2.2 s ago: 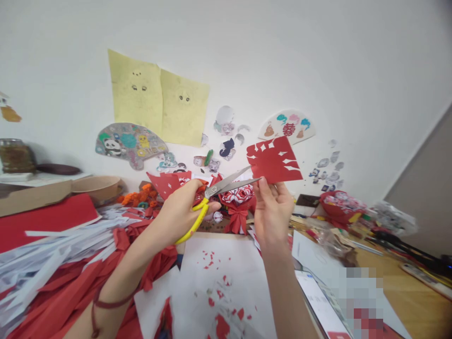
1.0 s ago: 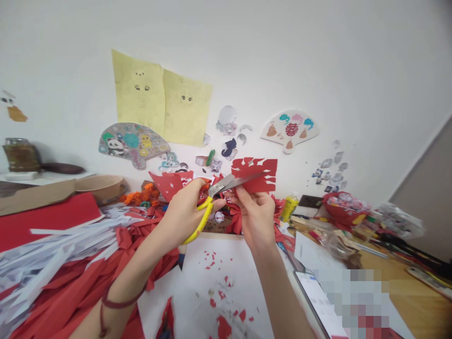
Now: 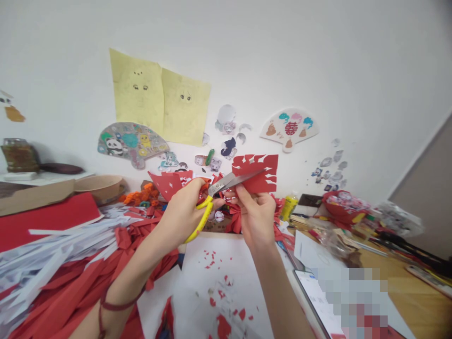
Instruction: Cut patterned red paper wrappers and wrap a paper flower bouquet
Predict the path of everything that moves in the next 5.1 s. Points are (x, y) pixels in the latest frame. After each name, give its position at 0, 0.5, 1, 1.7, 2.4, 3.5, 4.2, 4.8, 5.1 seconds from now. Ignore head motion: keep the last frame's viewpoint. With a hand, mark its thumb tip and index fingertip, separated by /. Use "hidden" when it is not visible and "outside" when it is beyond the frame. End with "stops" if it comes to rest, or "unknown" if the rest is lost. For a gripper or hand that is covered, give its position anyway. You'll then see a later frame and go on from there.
yellow-handled scissors: (213, 192) (212, 191) (212, 191) (212, 192) (212, 193) (213, 193) (191, 177) (188, 174) (186, 173)
red paper with cut-out pattern: (255, 173) (254, 172) (254, 170) (255, 169) (255, 168) (254, 170) (261, 165) (239, 177) (230, 183)
left hand: (219, 199)/(207, 198) (219, 199)/(205, 198) (215, 200)/(203, 198) (214, 201)/(203, 199) (214, 201)/(204, 197) (212, 202)/(202, 200) (208, 189)/(194, 190) (219, 187)/(202, 188) (217, 187)/(200, 187)
right hand: (238, 184)/(236, 186) (239, 185)/(239, 191) (240, 185)/(242, 194) (243, 185)/(244, 192) (245, 185)/(245, 190) (246, 187)/(248, 190) (250, 181)/(250, 179) (226, 191)/(225, 188) (218, 195)/(219, 189)

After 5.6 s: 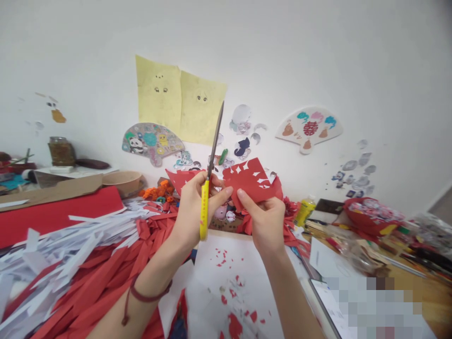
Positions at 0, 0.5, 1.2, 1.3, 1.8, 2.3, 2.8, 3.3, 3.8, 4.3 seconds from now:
yellow-handled scissors: (209, 174) (204, 171) (225, 214) (224, 211) (207, 181) (208, 177) (201, 286) (231, 190) (226, 180) (222, 178)
red paper with cut-out pattern: (249, 182) (276, 177) (357, 173) (338, 172) (391, 170) hidden outside (262, 212) (255, 199) (256, 202)
left hand: (237, 187)/(220, 187) (230, 184)/(215, 184) (222, 224)/(218, 219) (221, 220)/(217, 217) (211, 188)/(204, 192) (214, 187)/(200, 193) (237, 302)/(224, 286) (254, 204)/(237, 200) (243, 189)/(233, 190) (247, 194)/(231, 189)
right hand: (239, 191)/(240, 185) (265, 183)/(268, 177) (334, 178)/(341, 171) (320, 178)/(323, 172) (338, 202)/(337, 197) unknown

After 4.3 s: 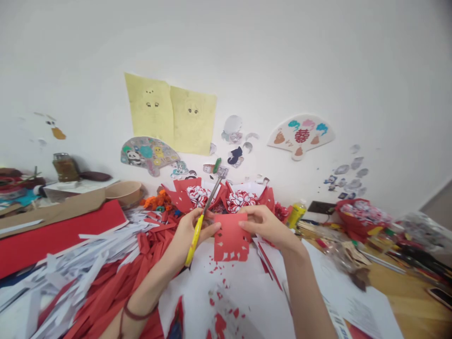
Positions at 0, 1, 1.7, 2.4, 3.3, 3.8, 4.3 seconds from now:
yellow-handled scissors: (204, 212) (192, 218) (197, 220) (202, 222) (205, 224) (194, 225) (196, 208)
red paper with cut-out pattern: (231, 236) (240, 197) (225, 200) (228, 200) (235, 198) (234, 197) (219, 202)
left hand: (225, 228)/(213, 220) (199, 226)/(192, 218) unknown
right hand: (237, 226)/(241, 227) (239, 208)/(239, 208) (226, 217)/(224, 210) (226, 215)/(225, 209) (228, 211)/(228, 208) (236, 209)/(232, 203) (222, 218)/(218, 209)

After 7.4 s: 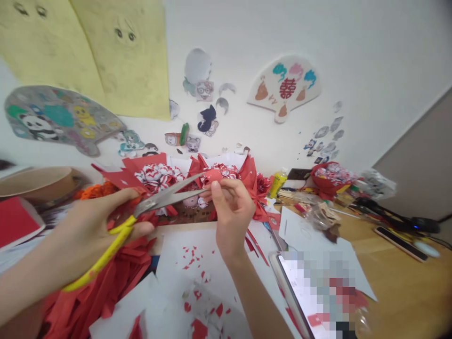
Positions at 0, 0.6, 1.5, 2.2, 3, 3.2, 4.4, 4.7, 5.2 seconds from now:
yellow-handled scissors: (138, 212) (147, 215) (155, 215) (159, 216) (157, 217) (158, 218) (160, 220) (157, 222) (156, 223)
red paper with cut-out pattern: (213, 179) (208, 183) (192, 188) (191, 174) (193, 176) (193, 175) (196, 192) (195, 194) (195, 202)
left hand: (150, 218)/(138, 200) (160, 225)/(153, 211) (168, 229)/(148, 224) (172, 230)/(157, 222) (171, 229)/(154, 225) (170, 230)/(156, 225) (168, 233)/(152, 224) (164, 234)/(147, 226) (163, 237)/(145, 228)
right hand: (215, 184)/(217, 186) (208, 196)/(213, 195) (191, 206)/(192, 205) (197, 210)/(198, 205) (198, 210)/(198, 207) (198, 212)/(198, 209) (203, 216)/(202, 205) (203, 217)/(200, 206) (203, 216)/(201, 215)

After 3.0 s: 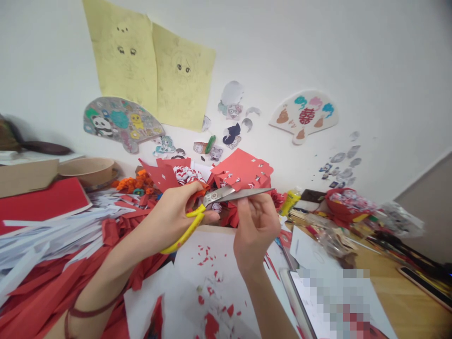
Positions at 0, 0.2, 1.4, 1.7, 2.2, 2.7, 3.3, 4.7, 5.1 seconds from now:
yellow-handled scissors: (205, 202) (205, 202) (206, 204) (204, 205) (204, 205) (203, 203) (195, 200) (208, 202) (210, 201)
red paper with cut-out pattern: (242, 172) (243, 171) (246, 183) (246, 184) (244, 189) (243, 185) (257, 170) (259, 173) (255, 173)
left hand: (215, 212)/(202, 207) (215, 212)/(204, 207) (212, 215)/(200, 206) (210, 215)/(196, 207) (210, 216)/(195, 208) (208, 212)/(192, 206) (198, 210)/(186, 207) (211, 211)/(197, 202) (220, 210)/(203, 205)
right hand: (243, 197)/(243, 195) (243, 198)/(244, 196) (247, 201)/(250, 191) (248, 202)/(251, 192) (248, 202)/(250, 198) (246, 196)/(246, 193) (262, 187)/(260, 190) (248, 196)/(250, 204) (241, 195)/(244, 200)

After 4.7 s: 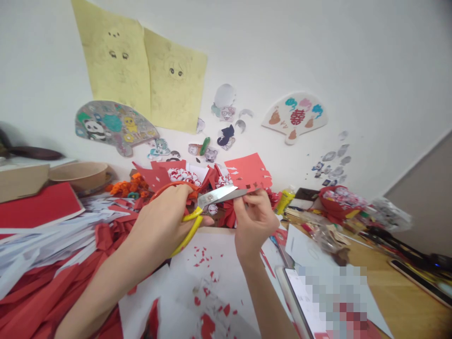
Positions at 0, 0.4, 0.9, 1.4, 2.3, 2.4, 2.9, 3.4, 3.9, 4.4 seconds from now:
red paper with cut-out pattern: (249, 173) (245, 172) (233, 180) (238, 171) (237, 169) (242, 173) (242, 175) (243, 175) (245, 178) (260, 180)
left hand: (204, 212)/(190, 203) (212, 210)/(197, 206) (202, 219)/(194, 206) (206, 222)/(199, 207) (210, 210)/(198, 199) (210, 211)/(198, 200) (208, 207)/(195, 203) (207, 208)/(197, 203) (210, 210)/(197, 204) (205, 216)/(195, 203)
right hand: (239, 195)/(240, 202) (233, 195)/(235, 200) (227, 195)/(231, 194) (227, 195)/(232, 194) (226, 196)/(223, 194) (224, 197)/(221, 197) (224, 197)/(219, 201) (231, 195)/(218, 207) (227, 195)/(222, 199) (226, 200)/(221, 208)

